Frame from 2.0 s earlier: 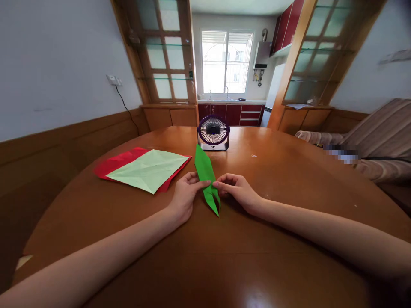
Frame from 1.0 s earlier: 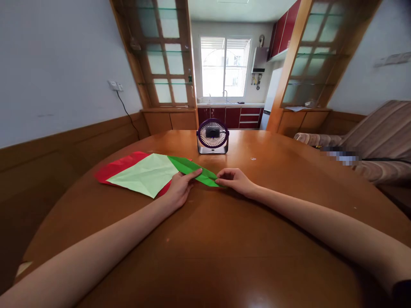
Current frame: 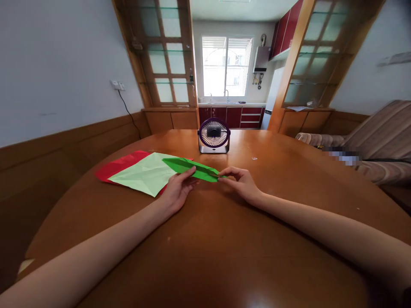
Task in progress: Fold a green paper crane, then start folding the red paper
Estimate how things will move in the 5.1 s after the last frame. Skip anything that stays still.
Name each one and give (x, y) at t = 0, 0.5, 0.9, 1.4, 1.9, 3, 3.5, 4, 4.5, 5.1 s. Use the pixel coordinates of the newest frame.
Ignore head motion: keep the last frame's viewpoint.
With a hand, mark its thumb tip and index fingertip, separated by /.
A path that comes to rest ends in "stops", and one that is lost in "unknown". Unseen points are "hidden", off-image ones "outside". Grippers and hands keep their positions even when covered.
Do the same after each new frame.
bright green origami paper: (192, 169) (190, 172) (191, 172) (201, 178) (203, 178) (210, 187) stops
left hand: (198, 169)/(195, 170) (201, 173)/(195, 173) (204, 175)/(199, 174) (206, 175)/(202, 176) (198, 172)/(191, 166) (225, 210)/(220, 181) (225, 211)/(219, 181) (225, 212)/(223, 182) (225, 205)/(224, 184) (215, 203)/(212, 179)
right hand: (220, 180)/(219, 176) (219, 179)/(220, 177) (220, 183)/(219, 173) (215, 183)/(217, 183) (219, 180)/(220, 181) (230, 183)/(224, 184) (234, 197)/(224, 194) (245, 196)/(236, 195) (235, 201)/(224, 198) (234, 200)/(225, 199)

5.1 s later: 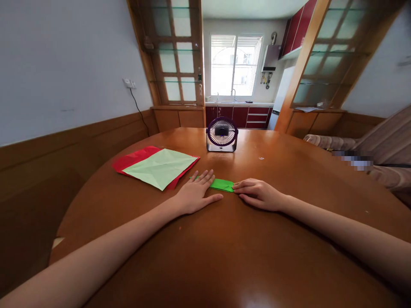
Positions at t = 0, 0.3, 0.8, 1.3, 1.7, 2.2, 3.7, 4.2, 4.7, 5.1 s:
bright green origami paper: (217, 184) (218, 184) (220, 190) (220, 199) (222, 200) (227, 202) stops
left hand: (223, 198)/(219, 176) (230, 203)/(228, 180) (220, 191)/(220, 189) (219, 195)/(222, 195) (216, 195)/(224, 194) (219, 199)/(224, 197) (220, 189)/(215, 175) (220, 189)/(226, 188) (221, 190)/(224, 186) (221, 190)/(224, 185)
right hand: (241, 196)/(232, 195) (242, 197)/(232, 194) (233, 196)/(230, 194) (232, 185)/(224, 185) (235, 195)/(226, 196) (236, 196)/(228, 195) (228, 187)/(234, 192) (227, 189)/(221, 183) (227, 188)/(221, 181) (232, 194)/(222, 192)

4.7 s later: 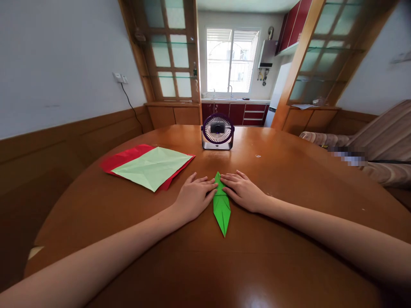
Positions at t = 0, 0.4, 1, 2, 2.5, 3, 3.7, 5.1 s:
bright green origami paper: (221, 203) (221, 203) (221, 204) (222, 203) (221, 203) (222, 202) (216, 188) (216, 198)
left hand: (216, 190)/(219, 186) (217, 190)/(219, 185) (216, 193)/(217, 182) (219, 194)/(216, 194) (222, 192)/(215, 193) (222, 194)/(220, 196) (214, 196)/(214, 196) (209, 189)/(215, 190)
right hand: (223, 188)/(217, 180) (228, 195)/(218, 193) (233, 200)/(223, 201) (232, 201)/(226, 200) (233, 200)/(227, 201) (233, 189)/(228, 191) (234, 193)/(225, 194) (231, 195)/(220, 194)

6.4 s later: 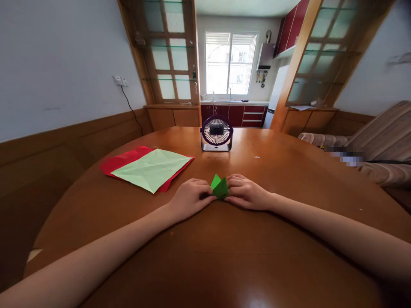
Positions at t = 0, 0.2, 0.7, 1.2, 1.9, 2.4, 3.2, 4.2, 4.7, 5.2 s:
left hand: (216, 197)/(213, 199) (218, 195)/(212, 201) (217, 193)/(211, 200) (214, 194)/(215, 186) (215, 194)/(218, 185) (215, 195)/(221, 184) (217, 197)/(219, 178) (214, 199)/(218, 200) (213, 203)/(218, 202) (217, 201)/(213, 203)
right hand: (228, 200)/(224, 200) (225, 198)/(226, 200) (221, 190)/(229, 195) (223, 193)/(217, 189) (223, 194)/(220, 191) (231, 203)/(216, 202) (235, 202)/(221, 204) stops

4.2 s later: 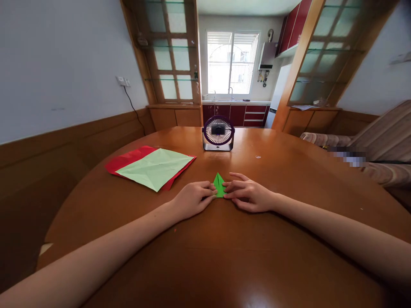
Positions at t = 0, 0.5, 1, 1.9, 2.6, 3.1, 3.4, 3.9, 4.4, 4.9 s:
bright green origami paper: (219, 186) (219, 187) (219, 187) (222, 172) (226, 176) (229, 180) (228, 179) (221, 181) (220, 186) (221, 191)
left hand: (216, 197)/(220, 199) (215, 201)/(220, 201) (219, 199)/(214, 201) (219, 190)/(222, 187) (215, 186)/(220, 182) (219, 188)/(224, 184) (215, 184)/(219, 182) (223, 191)/(221, 181) (222, 192)/(219, 189) (225, 200)/(219, 193)
right hand: (235, 201)/(224, 201) (235, 202)/(223, 201) (234, 202)/(223, 201) (225, 181)/(222, 185) (226, 188)/(222, 184) (226, 191)/(222, 190) (223, 190)/(223, 172) (226, 186)/(223, 179) (231, 181)/(226, 183) (228, 181)/(230, 187)

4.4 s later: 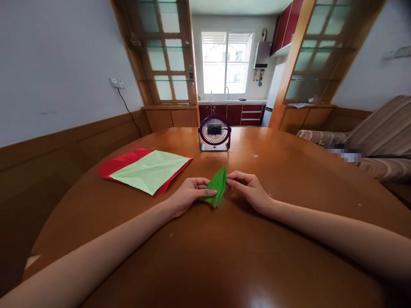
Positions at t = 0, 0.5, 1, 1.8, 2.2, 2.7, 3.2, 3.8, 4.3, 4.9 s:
bright green origami paper: (216, 187) (217, 192) (220, 189) (218, 172) (219, 166) (218, 169) (214, 167) (218, 168) (220, 174) (225, 178)
left hand: (219, 193)/(216, 190) (222, 202)/(216, 194) (226, 199)/(220, 190) (215, 169)/(216, 171) (217, 164)/(218, 166) (213, 168)/(212, 170) (208, 166)/(200, 162) (224, 182)/(214, 161) (220, 176)/(220, 171) (219, 179)/(220, 177)
right hand: (227, 182)/(223, 183) (224, 182)/(227, 188) (225, 183)/(226, 186) (228, 171)/(228, 170) (228, 166)/(229, 163) (230, 170)/(229, 167) (229, 169)/(228, 173) (230, 174)/(225, 174) (228, 184)/(228, 182) (231, 186)/(231, 185)

